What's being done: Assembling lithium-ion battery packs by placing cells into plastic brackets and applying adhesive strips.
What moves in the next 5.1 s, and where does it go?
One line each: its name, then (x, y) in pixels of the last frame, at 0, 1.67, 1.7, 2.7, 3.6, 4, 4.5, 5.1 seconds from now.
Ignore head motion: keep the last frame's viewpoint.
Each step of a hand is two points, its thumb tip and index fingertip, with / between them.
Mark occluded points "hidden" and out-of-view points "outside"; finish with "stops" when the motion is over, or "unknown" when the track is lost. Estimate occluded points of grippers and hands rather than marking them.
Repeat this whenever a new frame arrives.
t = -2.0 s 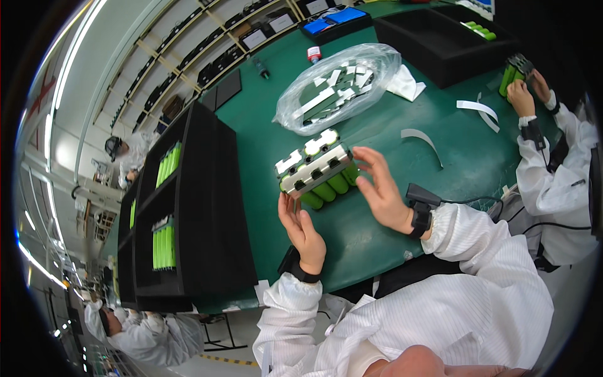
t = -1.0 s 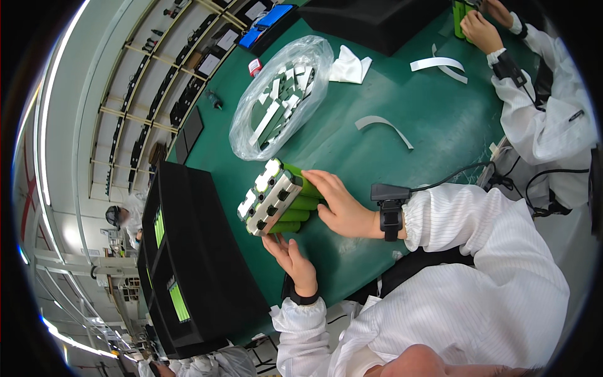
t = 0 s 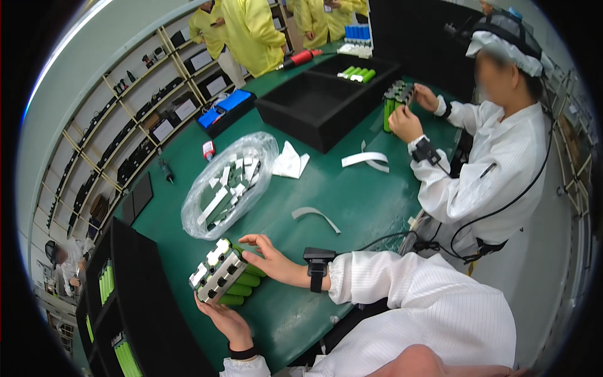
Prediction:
green battery pack: (225, 274) (229, 273) (228, 273) (232, 270) (224, 274) (226, 273) (238, 266) (232, 268)
left hand: (200, 305)/(203, 288) (204, 301)/(208, 281) (205, 301)/(208, 281) (206, 297)/(209, 279) (200, 304)/(199, 286) (206, 303)/(200, 289) (214, 294)/(210, 281) (240, 282)/(192, 265)
right hand: (246, 253)/(240, 242) (248, 249)/(234, 238) (248, 250)/(234, 238) (253, 242)/(238, 235) (245, 251)/(230, 236) (250, 253)/(234, 240) (264, 237)/(252, 231) (250, 271)/(224, 228)

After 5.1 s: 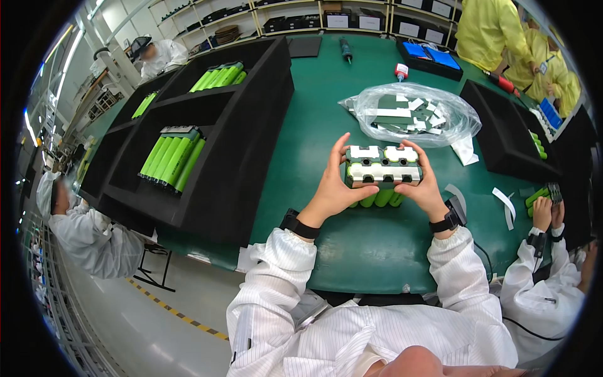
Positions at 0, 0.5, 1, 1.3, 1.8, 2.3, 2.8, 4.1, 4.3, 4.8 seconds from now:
green battery pack: (383, 173) (381, 173) (383, 172) (381, 172) (374, 169) (364, 170) (364, 170) (356, 169) (358, 169) (371, 171)
curled translucent backing strip: (459, 195) (459, 195) (459, 195) (459, 195) (459, 195) (458, 199) (480, 210) (456, 302) (452, 303) hidden
left hand: (376, 190)/(347, 136) (374, 187)/(358, 146) (375, 195)/(352, 138) (374, 187)/(358, 145) (364, 194)/(340, 143) (352, 197)/(333, 155) (353, 196)/(335, 158) (345, 189)/(333, 161) (346, 190)/(334, 162) (361, 195)/(348, 165)
right hand: (393, 190)/(406, 139) (392, 188)/(404, 143) (401, 193)/(411, 135) (395, 188)/(404, 144) (395, 197)/(412, 155) (453, 223)/(457, 209) (487, 218)/(491, 207) (464, 304)/(464, 296) (466, 303)/(463, 297) (458, 298)/(456, 291)

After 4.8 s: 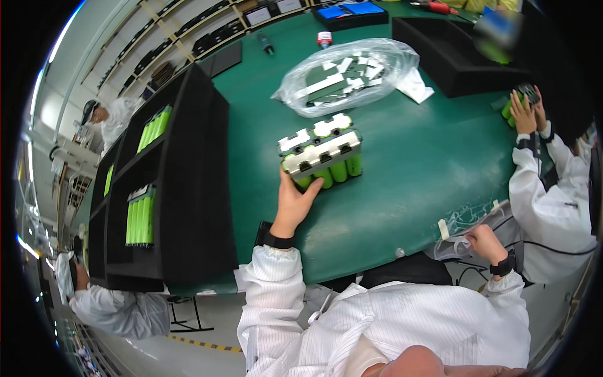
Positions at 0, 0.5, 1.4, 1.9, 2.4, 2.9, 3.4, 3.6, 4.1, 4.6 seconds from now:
left hand: (320, 180)/(296, 157) (329, 180)/(294, 150) (322, 171)/(286, 124) (321, 171)/(300, 127) (320, 172)/(302, 140) (320, 176)/(301, 134) (312, 175)/(295, 135) (316, 176)/(297, 137) (317, 177)/(290, 122) (319, 171)/(278, 127)
right hand: (468, 239)/(463, 232) (454, 227)/(450, 218) (368, 165)/(344, 119) (339, 167)/(316, 121) (339, 167)/(316, 126) (336, 170)/(316, 124) (342, 164)/(320, 119) (342, 164)/(320, 120) (346, 164)/(318, 118) (360, 153)/(328, 106)

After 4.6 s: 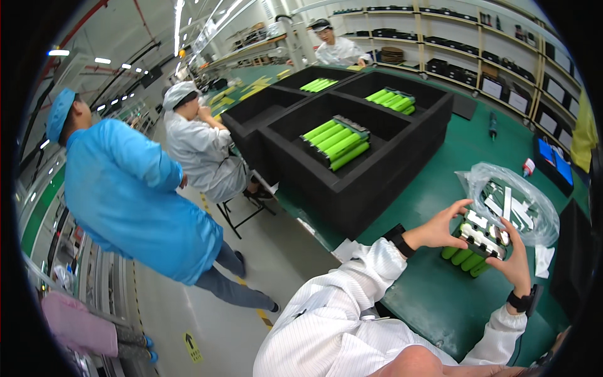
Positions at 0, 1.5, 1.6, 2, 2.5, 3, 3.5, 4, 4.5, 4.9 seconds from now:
green battery pack: (478, 241) (471, 241) (471, 243) (474, 243) (469, 241) (468, 240) (467, 240) (468, 244) (471, 249) (473, 259)
left hand: (465, 248)/(472, 199) (455, 256)/(456, 211) (455, 256)/(455, 210) (458, 259)/(452, 218) (452, 260)/(447, 219) (456, 255)/(453, 221) (453, 258)/(456, 235) (453, 260)/(457, 234) (451, 262)/(461, 232) (461, 266)/(458, 244)
right hand: (490, 265)/(505, 219) (476, 268)/(501, 246) (476, 268)/(502, 246) (475, 273)/(505, 252) (466, 272)/(497, 251) (459, 269)/(491, 248) (459, 271)/(491, 246) (459, 272)/(487, 248) (461, 274)/(484, 251) (472, 275)/(480, 256)

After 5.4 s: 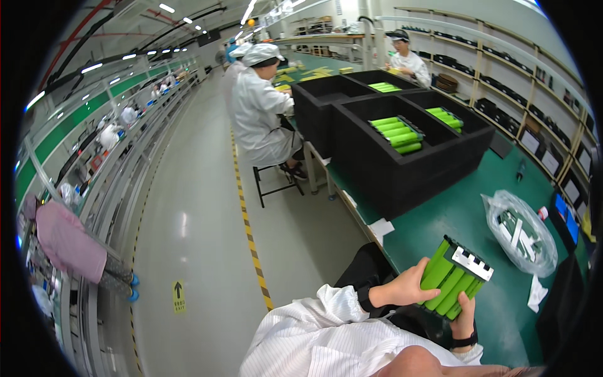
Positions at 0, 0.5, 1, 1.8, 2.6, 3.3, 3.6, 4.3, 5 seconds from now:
green battery pack: (454, 278) (405, 241) (403, 195) (317, 95) (341, 94) (348, 122) (346, 122) (337, 103) (337, 103)
green battery pack: (384, 88) (384, 88) (384, 88) (384, 88) (384, 88) (384, 88) (384, 88) (384, 88) (389, 100)
left hand: (437, 292)/(435, 264) (377, 258)/(384, 224) (371, 207)/(386, 180) (303, 99)/(314, 109) (335, 92)/(337, 100) (343, 115)/(339, 126) (343, 117)/(339, 124) (328, 95)/(331, 99) (388, 98)/(385, 104)
right hand: (463, 293)/(459, 276) (404, 270)/(421, 250) (393, 229)/(419, 219) (323, 94)/(332, 101) (343, 95)/(343, 101) (347, 125)/(350, 132) (342, 123)/(349, 129) (346, 107)/(352, 111) (399, 96)/(403, 103)

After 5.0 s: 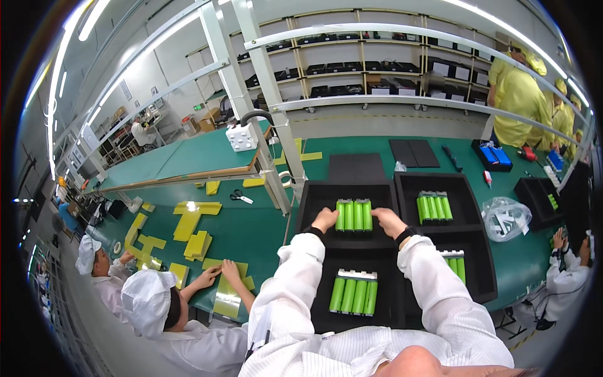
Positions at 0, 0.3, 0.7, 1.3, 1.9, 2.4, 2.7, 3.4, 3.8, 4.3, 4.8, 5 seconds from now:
green battery pack: (353, 215) (358, 219) (365, 217) (365, 212) (388, 210) (426, 273) (467, 313) (523, 338) (518, 322) (492, 295) (484, 288) (485, 286)
left hand: (341, 209)/(336, 214) (350, 217)/(339, 221) (357, 213)/(348, 220) (358, 207)/(362, 215) (373, 211)/(373, 205) (408, 277)/(406, 259) (456, 319)/(449, 297) (525, 336)/(519, 327) (519, 323)/(516, 310) (491, 310)/(492, 292) (486, 298)/(484, 283) (486, 296)/(479, 279)
right hand: (374, 210)/(373, 210) (372, 219)/(370, 223) (375, 218)/(380, 219) (378, 213)/(377, 212) (404, 226)/(407, 209) (440, 301)/(449, 273) (478, 339)/(487, 307) (528, 354)/(532, 340) (522, 336)/(529, 321) (497, 310)/(504, 287) (488, 298)/(496, 276) (489, 298)/(498, 280)

